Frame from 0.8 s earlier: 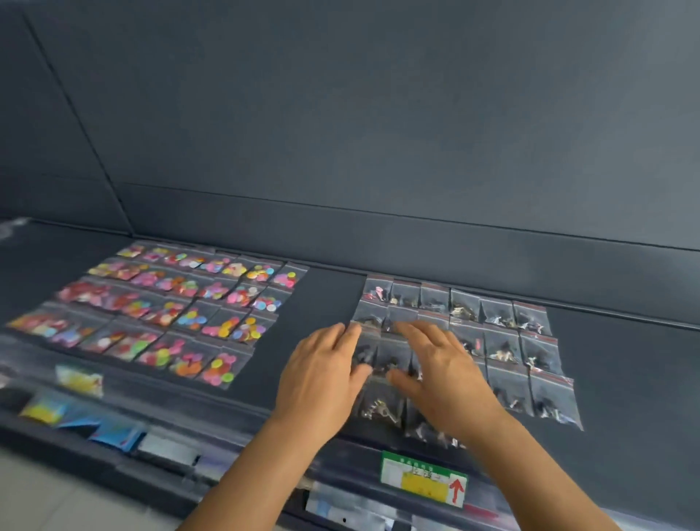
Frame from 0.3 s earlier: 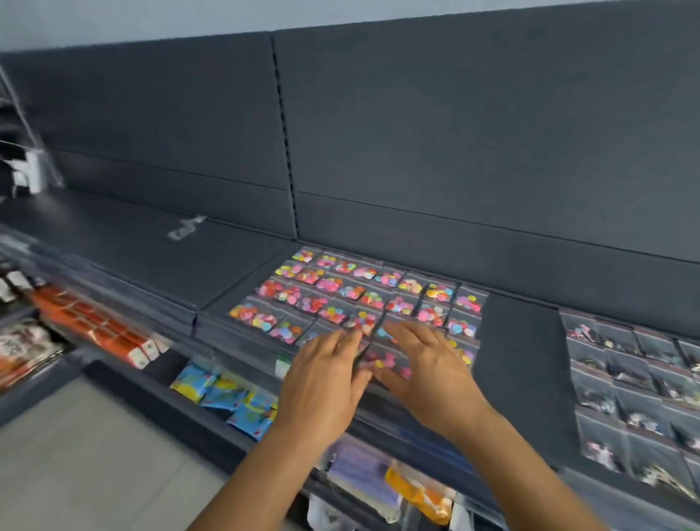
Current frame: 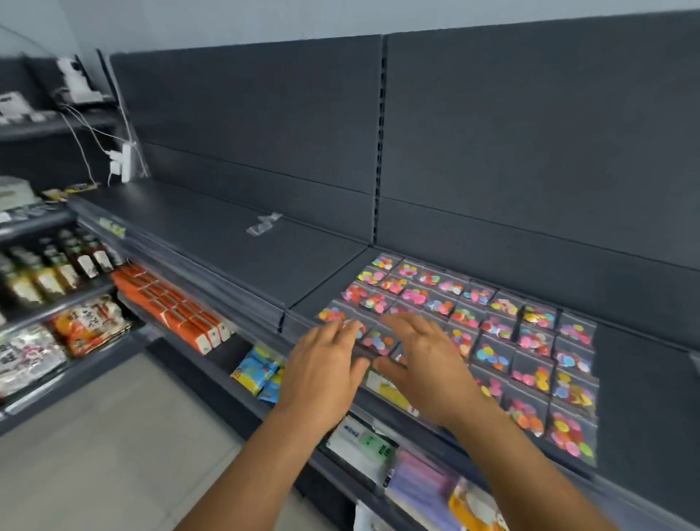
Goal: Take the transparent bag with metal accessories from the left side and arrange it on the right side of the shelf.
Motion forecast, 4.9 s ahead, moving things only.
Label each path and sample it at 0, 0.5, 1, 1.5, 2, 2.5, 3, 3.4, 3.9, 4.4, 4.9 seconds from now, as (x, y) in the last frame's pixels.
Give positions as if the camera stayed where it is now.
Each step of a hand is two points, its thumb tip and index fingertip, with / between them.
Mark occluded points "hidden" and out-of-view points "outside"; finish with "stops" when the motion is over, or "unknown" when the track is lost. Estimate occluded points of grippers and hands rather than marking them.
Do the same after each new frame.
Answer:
small clear bag of metal accessories: (259, 229) (259, 229) (259, 229) (265, 228) (263, 235) (261, 228) (301, 244) (359, 283) (474, 393) outside outside
small clear bag of metal accessories: (270, 219) (270, 219) (270, 219) (273, 216) (279, 235) (284, 222) (319, 242) (376, 286) (505, 409) outside outside
left hand: (368, 348)/(359, 305) (270, 283)/(262, 255) (253, 239)/(248, 221) (256, 229)/(258, 230) (254, 228)/(254, 223) (257, 218)/(255, 219) (304, 229)/(305, 228) (363, 265)/(361, 263) (505, 371)/(508, 370) outside outside
right hand: (373, 354)/(379, 308) (279, 285)/(285, 256) (265, 239)/(269, 223) (273, 224)/(267, 208) (276, 226)/(271, 218) (275, 224)/(273, 219) (306, 234)/(303, 233) (360, 289)/(359, 285) (485, 383)/(489, 382) outside outside

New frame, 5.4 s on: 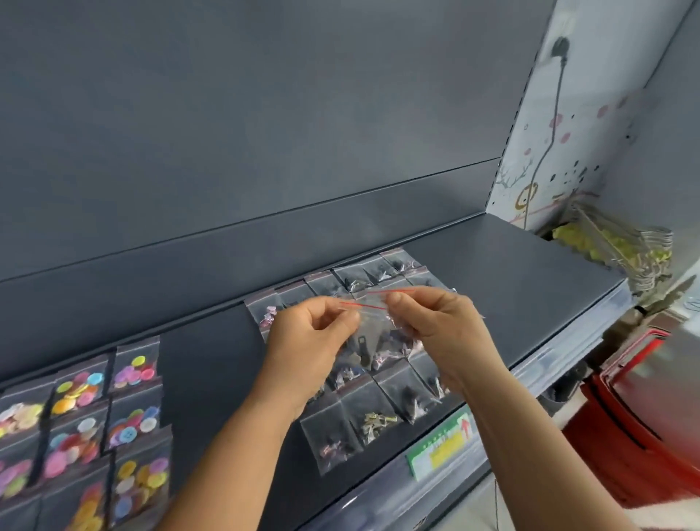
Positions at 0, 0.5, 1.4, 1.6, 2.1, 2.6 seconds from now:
small clear bag of metal accessories: (361, 337) (475, 339) (483, 353) stops
small clear bag of metal accessories: (392, 326) (492, 314) (498, 343) stops
left hand: (355, 311)/(364, 312) (458, 320)/(468, 320) (489, 343)/(471, 320) (487, 347)/(470, 331) (493, 350)/(476, 333) (489, 355)/(474, 341)
right hand: (386, 294)/(378, 303) (483, 297)/(485, 303) (493, 339)/(479, 320) (493, 346)/(485, 340) (494, 346)/(477, 340) (492, 349)/(471, 339)

